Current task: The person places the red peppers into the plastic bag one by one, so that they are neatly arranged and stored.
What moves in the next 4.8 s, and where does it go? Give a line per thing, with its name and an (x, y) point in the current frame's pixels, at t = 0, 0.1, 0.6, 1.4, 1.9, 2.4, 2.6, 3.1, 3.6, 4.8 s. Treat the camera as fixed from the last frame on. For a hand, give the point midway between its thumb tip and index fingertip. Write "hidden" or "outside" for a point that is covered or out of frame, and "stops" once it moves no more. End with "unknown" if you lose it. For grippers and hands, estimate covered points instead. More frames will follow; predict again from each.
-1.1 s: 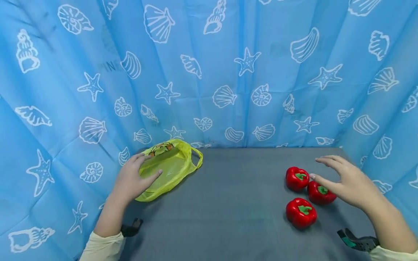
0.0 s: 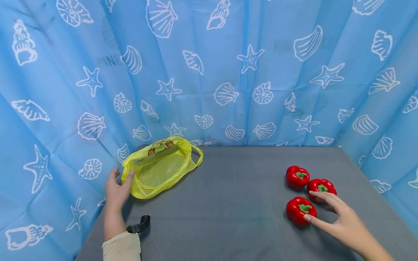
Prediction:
red bell pepper: (300, 211) (300, 211) (300, 211) (292, 205) (244, 181) (191, 169) (176, 167) (153, 175) (150, 178) (151, 178)
right hand: (311, 205) (310, 206) (307, 210) (295, 203) (247, 180) (195, 168) (179, 167) (156, 174) (154, 177) (260, 171)

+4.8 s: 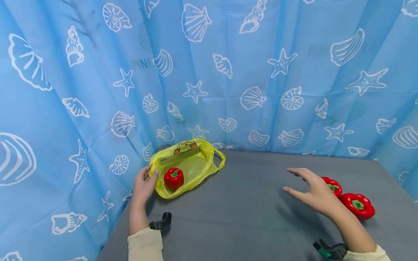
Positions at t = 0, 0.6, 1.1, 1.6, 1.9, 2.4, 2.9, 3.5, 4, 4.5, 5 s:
red bell pepper: (358, 206) (358, 206) (358, 206) (353, 204) (329, 191) (265, 172) (210, 162) (188, 164) (188, 168) stops
right hand: (288, 180) (356, 196) (360, 200) (354, 197) (328, 188) (267, 168) (211, 159) (188, 162) (189, 166) (199, 162) (263, 167)

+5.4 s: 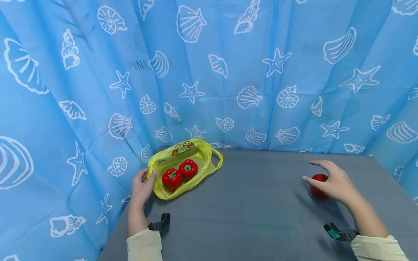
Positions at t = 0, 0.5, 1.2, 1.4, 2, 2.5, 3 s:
red bell pepper: (320, 186) (320, 186) (323, 185) (315, 182) (237, 156) (204, 149) (201, 153)
right hand: (309, 170) (327, 176) (326, 180) (316, 178) (239, 154) (204, 148) (201, 154)

